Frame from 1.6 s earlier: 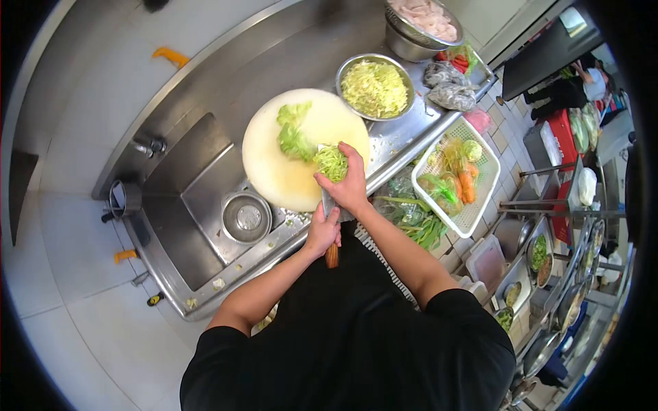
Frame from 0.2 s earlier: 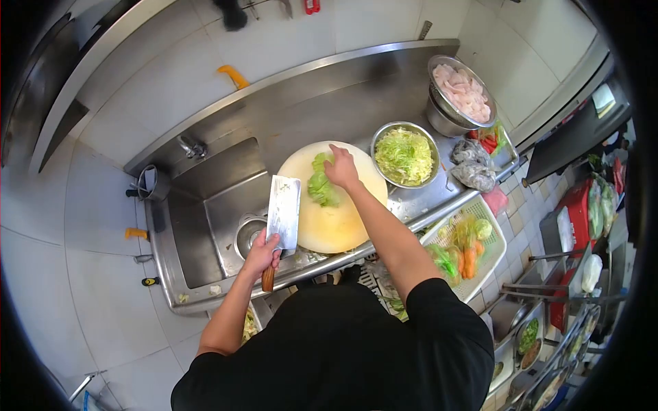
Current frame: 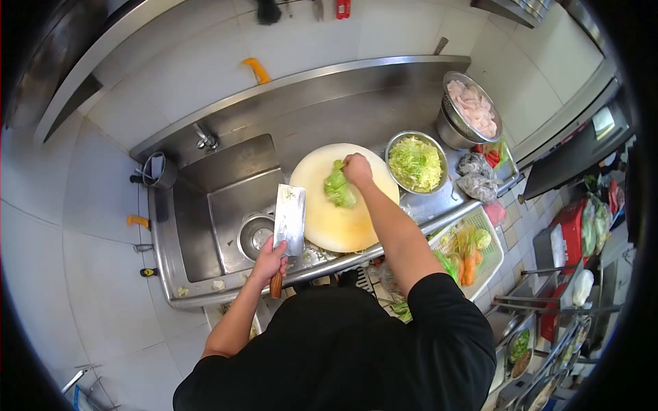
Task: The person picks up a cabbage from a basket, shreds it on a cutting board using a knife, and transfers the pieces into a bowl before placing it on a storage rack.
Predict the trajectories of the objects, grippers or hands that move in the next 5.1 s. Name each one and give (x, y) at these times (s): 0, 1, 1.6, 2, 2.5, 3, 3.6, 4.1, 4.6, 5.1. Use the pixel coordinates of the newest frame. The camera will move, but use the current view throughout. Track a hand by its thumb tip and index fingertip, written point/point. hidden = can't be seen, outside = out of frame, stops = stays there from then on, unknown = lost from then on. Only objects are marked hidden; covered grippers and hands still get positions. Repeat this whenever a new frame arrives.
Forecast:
cleaver with wooden handle: (289, 225) (272, 218) (192, 195) (154, 270) (168, 345) (174, 362) (204, 282) (299, 225) (305, 215) (311, 210)
bunch of green cabbage leaves: (338, 185) (340, 205) (341, 206) (341, 206) (341, 206) (341, 206) (341, 206) (330, 220) (328, 212) (327, 211)
cabbage leaf scraps: hidden hidden (230, 290) (225, 289) (192, 295) (189, 335) hidden hidden hidden hidden
left hand: (285, 241)/(287, 240) (264, 236)/(268, 234) (193, 219)/(195, 222) (162, 292)/(165, 292) (182, 359)/(185, 360) (189, 375)/(193, 376) (210, 303)/(212, 300) (290, 243)/(286, 239) (293, 233)/(290, 227) (297, 227)/(292, 223)
right hand: (344, 166)/(345, 162) (335, 218)/(351, 195) (280, 264)/(272, 256) (236, 286)/(209, 281) (196, 289)/(184, 291) (194, 330)/(178, 329) (312, 187)/(315, 182) (331, 228)/(333, 207) (338, 217)/(335, 207) (333, 214)/(333, 204)

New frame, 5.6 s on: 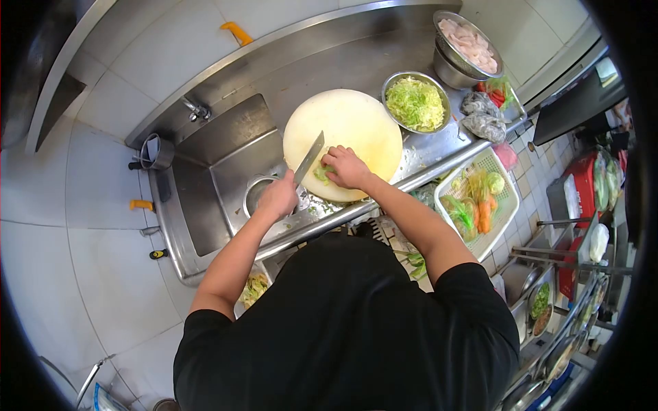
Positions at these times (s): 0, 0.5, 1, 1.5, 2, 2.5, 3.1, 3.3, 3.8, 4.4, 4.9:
cleaver with wooden handle: (307, 161) (307, 160) (312, 163) (318, 162) (318, 164) (319, 166) (321, 165) (323, 165) (322, 164) (326, 167) (328, 165)
left hand: (294, 186)/(289, 179) (293, 182)/(289, 178) (293, 190)/(291, 182) (301, 185)/(296, 183) (301, 188)/(296, 184) (304, 190)/(297, 186) (305, 188)/(299, 184) (308, 189)/(301, 185) (306, 189)/(300, 185) (311, 190)/(304, 187) (314, 189)/(307, 186)
right hand: (329, 174)/(327, 165) (330, 172)/(329, 160) (329, 172)/(326, 164) (330, 174)/(329, 167) (329, 173)/(324, 169) (330, 174)/(328, 171) (330, 178)/(330, 174) (331, 178)/(330, 173) (340, 172)/(337, 168) stops

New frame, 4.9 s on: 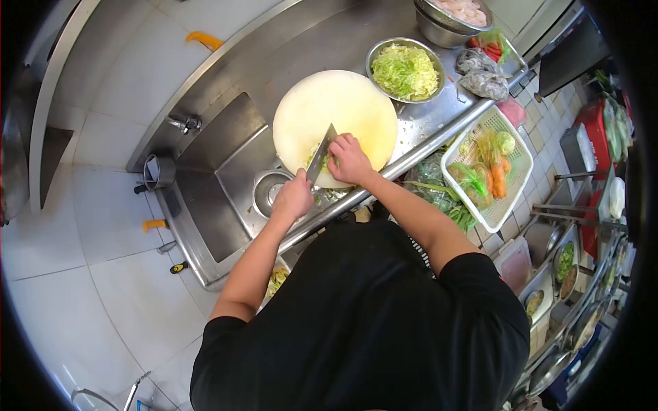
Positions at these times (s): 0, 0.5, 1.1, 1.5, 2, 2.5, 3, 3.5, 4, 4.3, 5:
cleaver with wooden handle: (320, 155) (320, 157) (322, 152) (323, 155) (324, 155) (323, 156) (327, 156) (329, 156) (330, 156) (332, 153) (336, 158)
right hand: (333, 157)/(332, 152) (336, 162)/(333, 154) (337, 161)/(334, 153) (337, 160)/(335, 153) (337, 160)/(335, 152) (341, 163)/(338, 155) (340, 162)/(339, 154) (342, 162)/(342, 156) (346, 165)/(344, 159) (346, 165)/(344, 159) (349, 170)/(350, 164)

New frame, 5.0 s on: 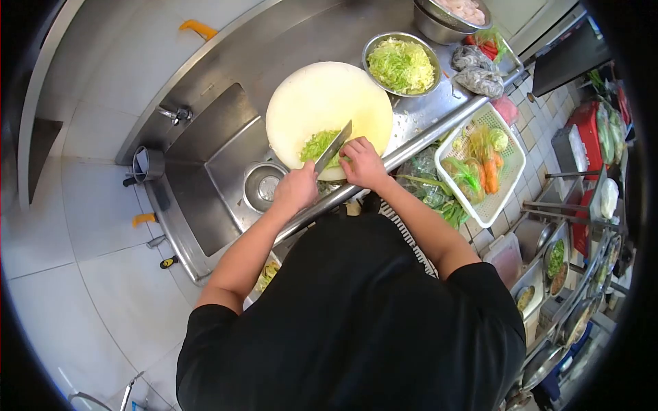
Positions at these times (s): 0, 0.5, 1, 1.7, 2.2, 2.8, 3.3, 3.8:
cleaver with wooden handle: (331, 150) (334, 149) (336, 150) (340, 156) (335, 152) (285, 165) (330, 148) (384, 88)
bunch of green cabbage leaves: (323, 148) (324, 148) (324, 148) (325, 148) (323, 147) (317, 147) (337, 131) (412, 47)
left hand: (316, 177)/(308, 174) (316, 176)/(309, 172) (320, 176)/(313, 173) (324, 180)/(317, 178) (319, 174)/(312, 171) (281, 178)/(282, 181) (336, 167)/(335, 166) (393, 98)/(391, 90)
right hand: (344, 162)/(345, 156) (344, 161)/(345, 155) (350, 159)/(350, 155) (356, 158)/(357, 156) (358, 159)/(358, 158) (310, 159)/(324, 123) (328, 136)/(334, 120) (400, 41)/(407, 35)

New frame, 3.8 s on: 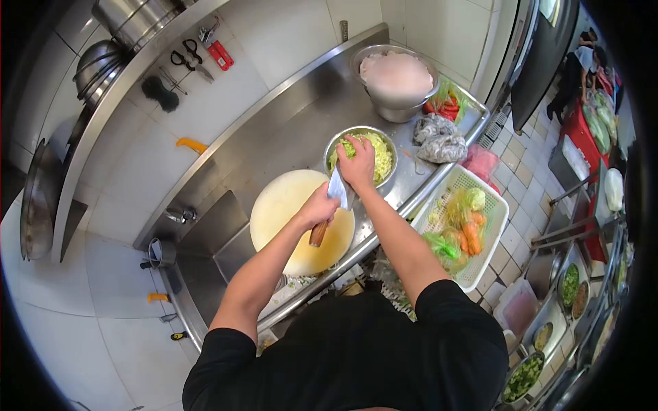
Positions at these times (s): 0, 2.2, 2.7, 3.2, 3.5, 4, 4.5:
cleaver with wooden handle: (336, 191) (331, 337) hidden hidden hidden hidden hidden
steel bowl of shredded cabbage: (361, 158) hidden (516, 344) (548, 288) (563, 262) (569, 240) (580, 249)
small steel bowl of chopped yellowish vegetables: (543, 336) (543, 336) (543, 336) (543, 336) (543, 336) (528, 324) (545, 313)

